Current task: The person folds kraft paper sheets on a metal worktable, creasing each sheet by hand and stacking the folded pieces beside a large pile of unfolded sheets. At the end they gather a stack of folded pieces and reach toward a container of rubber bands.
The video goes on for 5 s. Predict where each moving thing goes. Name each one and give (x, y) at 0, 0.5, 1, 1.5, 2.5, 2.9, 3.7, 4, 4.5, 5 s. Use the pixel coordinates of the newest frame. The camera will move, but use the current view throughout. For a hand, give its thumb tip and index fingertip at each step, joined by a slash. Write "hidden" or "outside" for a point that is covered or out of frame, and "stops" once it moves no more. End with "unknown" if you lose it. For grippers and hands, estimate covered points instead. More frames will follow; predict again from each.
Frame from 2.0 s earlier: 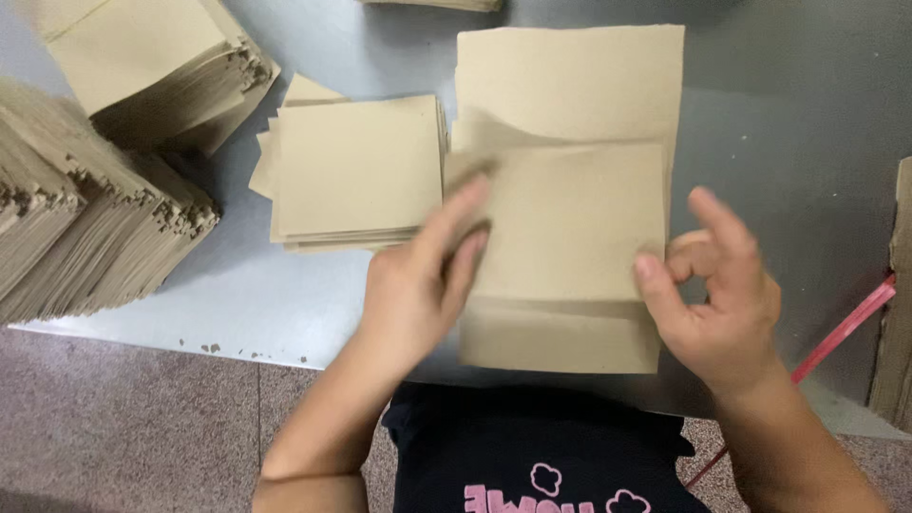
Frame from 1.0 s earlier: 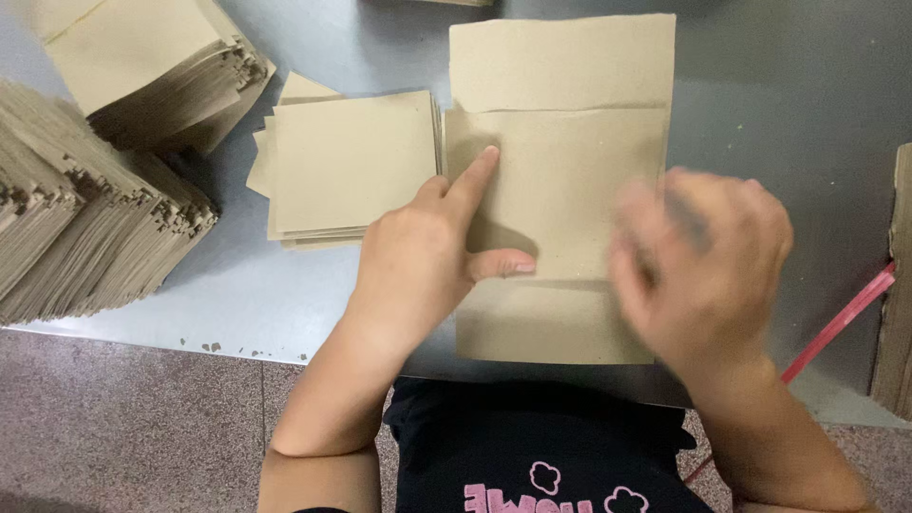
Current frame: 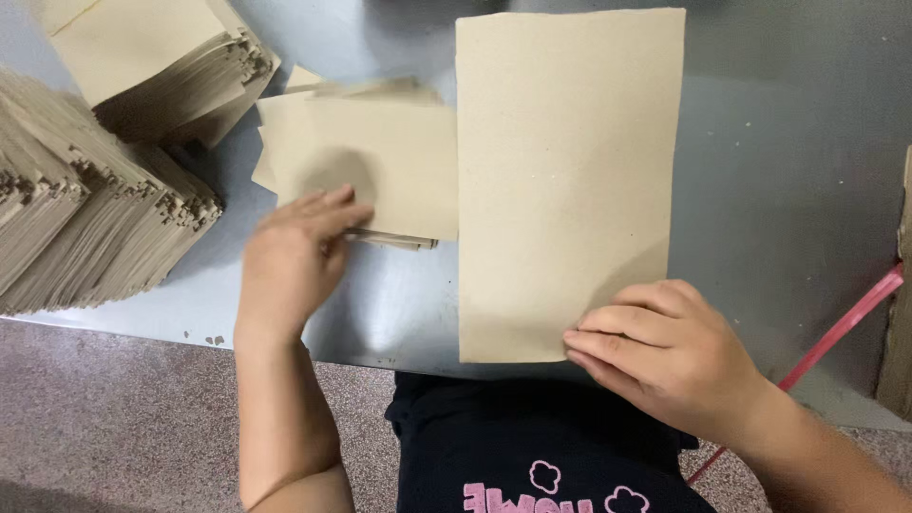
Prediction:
kraft paper sheet: (566, 185) (569, 185) (559, 265) (561, 193) (555, 191) (548, 192) (355, 164) stops
kraft paper sheet: hidden hidden hidden hidden hidden hidden (569, 185) (572, 212) (567, 187) (563, 174)
left hand: (342, 227)/(366, 196) (513, 370)/(532, 335) (478, 313)/(504, 288) (494, 257)/(432, 150) (473, 278)/(467, 210) (467, 289)/(505, 241) (508, 367)/(522, 325) (490, 363)/(526, 311) (492, 226)/(456, 156) (520, 249)/(489, 181)
right hand: (575, 363)/(572, 343) (580, 367)/(574, 342) (624, 452)/(621, 415) (635, 246)/(724, 173) (640, 319)/(654, 281) (569, 372)/(564, 338) (575, 363)/(569, 341) (592, 387)/(587, 371) (649, 234)/(718, 148) (582, 255)/(592, 237)

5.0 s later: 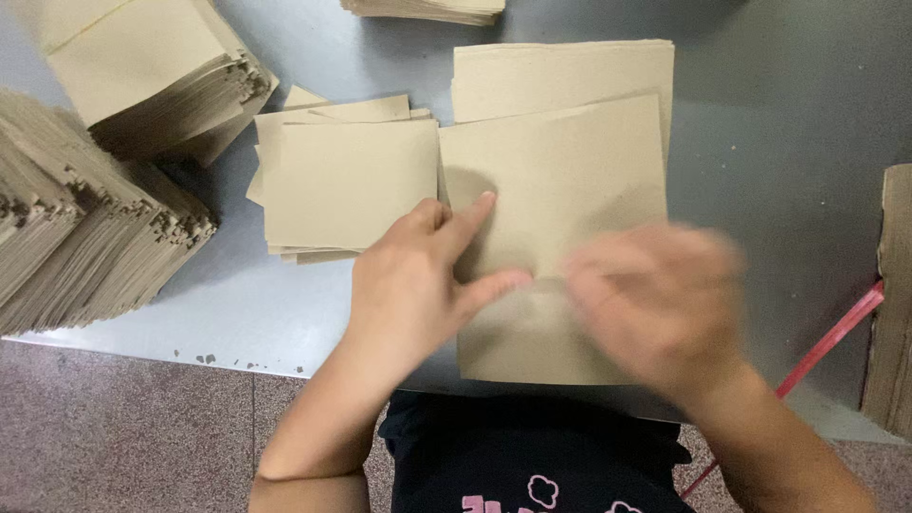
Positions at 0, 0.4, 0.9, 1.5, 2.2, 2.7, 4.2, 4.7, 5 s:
kraft paper sheet: (556, 195) (554, 193) (364, 166) (363, 189) stops
kraft paper sheet: hidden hidden (558, 207) (560, 206) (560, 206) (562, 208) (564, 233) (560, 213) (553, 212)
left hand: (514, 267)/(484, 200) (490, 280)/(475, 197) (360, 260)/(370, 232) (517, 391)/(519, 374) (502, 393)/(504, 377) (515, 392)/(513, 375) (484, 341)/(515, 318) (481, 241)/(437, 161) (488, 236)/(486, 205)
right hand: (575, 273)/(585, 256) (644, 316)/(661, 275) (586, 397)/(572, 348) (592, 391)/(574, 349) (596, 388)/(578, 349) (592, 407)/(564, 344) (629, 425)/(632, 398) (626, 247)/(731, 176) (613, 239)/(645, 184)

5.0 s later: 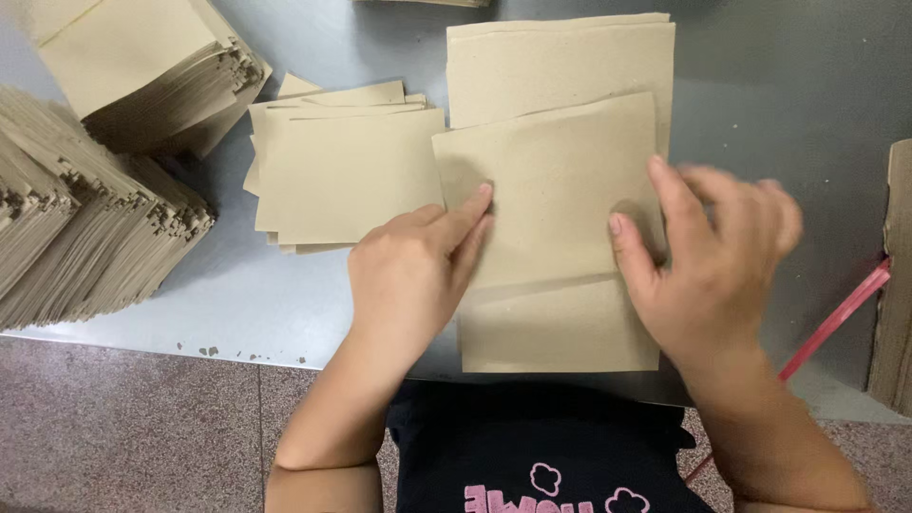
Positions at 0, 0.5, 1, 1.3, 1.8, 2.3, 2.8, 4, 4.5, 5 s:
kraft paper sheet: (553, 195) (557, 192) (357, 171) (349, 180) (349, 180) (349, 180) (349, 180) (349, 180) hidden hidden
kraft paper sheet: hidden hidden (566, 197) (566, 197) (562, 193) (569, 225) (553, 192) (548, 180) (369, 156) (363, 170)
left hand: (488, 222)/(486, 191) (476, 288)/(524, 243) (339, 243)/(364, 218) (470, 357)/(468, 310) (510, 376)/(518, 351) (475, 325)/(526, 294) (487, 241)/(413, 141) (488, 268)/(479, 189) (362, 238)/(377, 214) (515, 377)/(527, 350)
right hand: (615, 222)/(646, 165) (630, 334)/(659, 244) (576, 385)/(572, 348) (571, 380)/(567, 350) (572, 373)/(565, 347) (598, 391)/(603, 382) (635, 240)/(680, 189) (660, 292)/(668, 267) (580, 391)/(571, 344) (586, 374)/(575, 345)

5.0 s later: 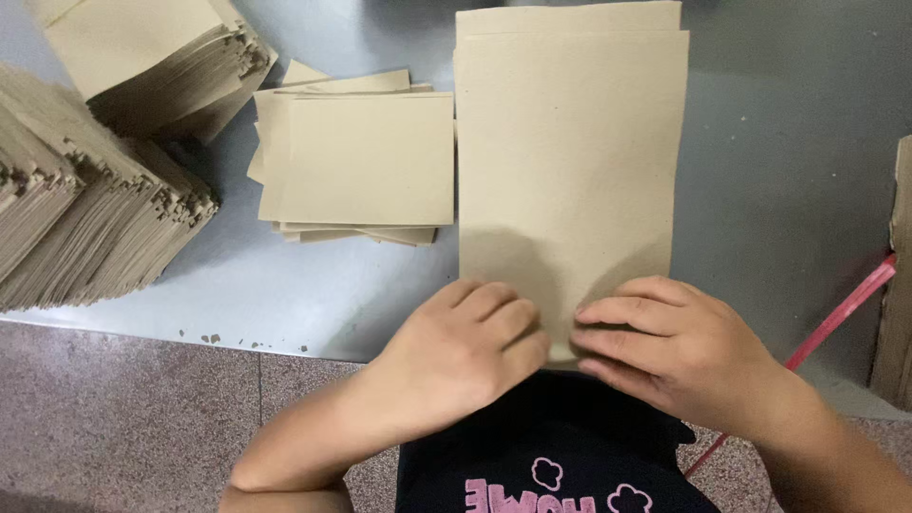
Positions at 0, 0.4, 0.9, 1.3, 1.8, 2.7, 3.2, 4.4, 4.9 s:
kraft paper sheet: (569, 200) (569, 231) (562, 180) (563, 183) (560, 185) (351, 157) stops
left hand: (515, 369)/(529, 342) (474, 325)/(495, 302) (486, 212)/(465, 146) (509, 258)/(486, 188) (497, 264)/(479, 185) (349, 234)/(353, 207) (517, 366)/(514, 336) (507, 372)/(514, 360) (513, 374)/(511, 342)
right hand: (587, 367)/(576, 338) (642, 413)/(630, 379) (646, 234)/(716, 150) (576, 273)/(568, 228) (554, 340)/(537, 264) (568, 367)/(561, 335) (586, 366)/(569, 329) (590, 365)/(572, 324) (599, 362)/(575, 323)

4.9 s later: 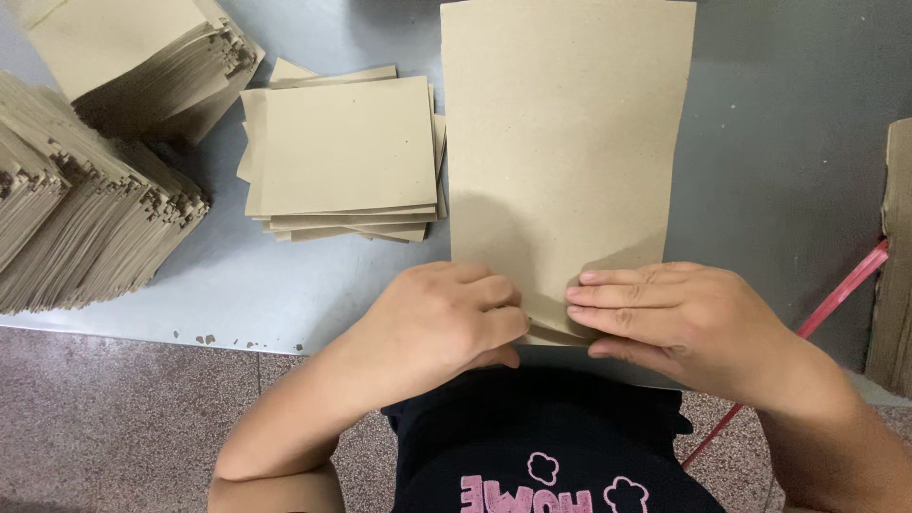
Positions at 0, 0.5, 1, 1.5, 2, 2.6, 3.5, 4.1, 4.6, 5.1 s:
kraft paper sheet: (563, 168) (560, 169) (562, 165) (564, 166) (563, 222) (563, 183) (564, 175) (477, 136) (332, 147) (332, 147)
kraft paper sheet: hidden hidden hidden hidden hidden hidden hidden (575, 211) (563, 175) (562, 174)
left hand: (508, 367)/(506, 335) (501, 354)/(506, 337) (510, 355)/(515, 328) (497, 354)/(502, 335) (488, 301)/(513, 273) (497, 221)/(451, 132) (501, 259)/(461, 166) (430, 224)/(433, 199) (499, 375)/(505, 334) (501, 341)/(502, 328)
right hand: (594, 353)/(570, 314) (577, 358)/(564, 308) (572, 358)/(565, 312) (572, 362)/(556, 306) (634, 380)/(597, 328) (639, 243)/(702, 143) (580, 297)/(583, 261) (569, 372)/(560, 333) (580, 362)/(561, 320) (582, 349)/(567, 322)

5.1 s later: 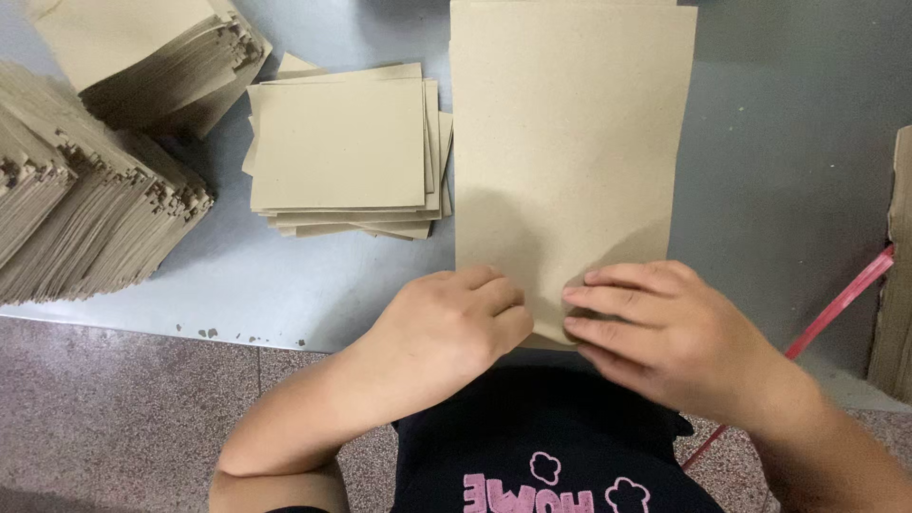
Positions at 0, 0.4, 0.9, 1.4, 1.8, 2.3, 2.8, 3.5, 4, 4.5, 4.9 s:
kraft paper sheet: (567, 174) (566, 174) (567, 174) (567, 182) (577, 223) (565, 201) (568, 199) (565, 197) (341, 143) stops
kraft paper sheet: hidden hidden hidden hidden hidden hidden hidden hidden (554, 184) (561, 231) (559, 160)
left hand: (503, 341)/(504, 328) (507, 364)/(512, 333) (506, 358)/(497, 329) (461, 268)/(495, 233) (472, 302)/(501, 283) (497, 273)/(483, 193) (494, 248)/(483, 212) (502, 305)/(538, 264) (337, 218)/(348, 180) (475, 301)/(507, 273) (490, 197)/(482, 161)
right hand: (584, 350)/(570, 323) (581, 362)/(571, 324) (591, 364)/(580, 325) (618, 347)/(576, 292) (651, 343)/(628, 306) (645, 268)/(656, 260) (644, 265)/(674, 255) (624, 333)/(629, 300) (586, 338)/(575, 317) (643, 363)/(642, 300) (635, 206)/(702, 131)

